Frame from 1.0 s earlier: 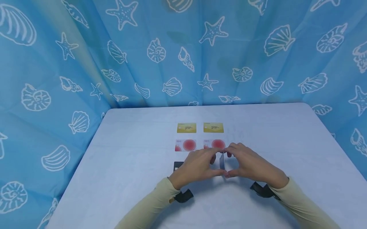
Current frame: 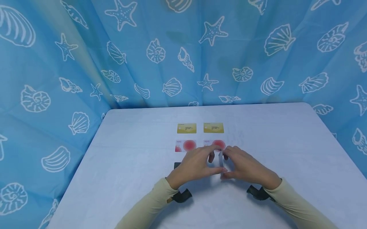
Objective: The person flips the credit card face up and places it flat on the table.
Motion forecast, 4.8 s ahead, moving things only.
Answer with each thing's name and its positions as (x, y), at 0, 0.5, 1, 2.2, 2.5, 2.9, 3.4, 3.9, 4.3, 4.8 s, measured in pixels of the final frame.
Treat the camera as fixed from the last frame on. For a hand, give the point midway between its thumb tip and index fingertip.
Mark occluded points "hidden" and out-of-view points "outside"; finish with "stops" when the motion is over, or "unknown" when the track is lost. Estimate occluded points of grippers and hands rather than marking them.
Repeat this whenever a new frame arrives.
left hand: (225, 159) (224, 158) (223, 154) (215, 154) (214, 155) (213, 156) (212, 159) (211, 161) (211, 163) (210, 165)

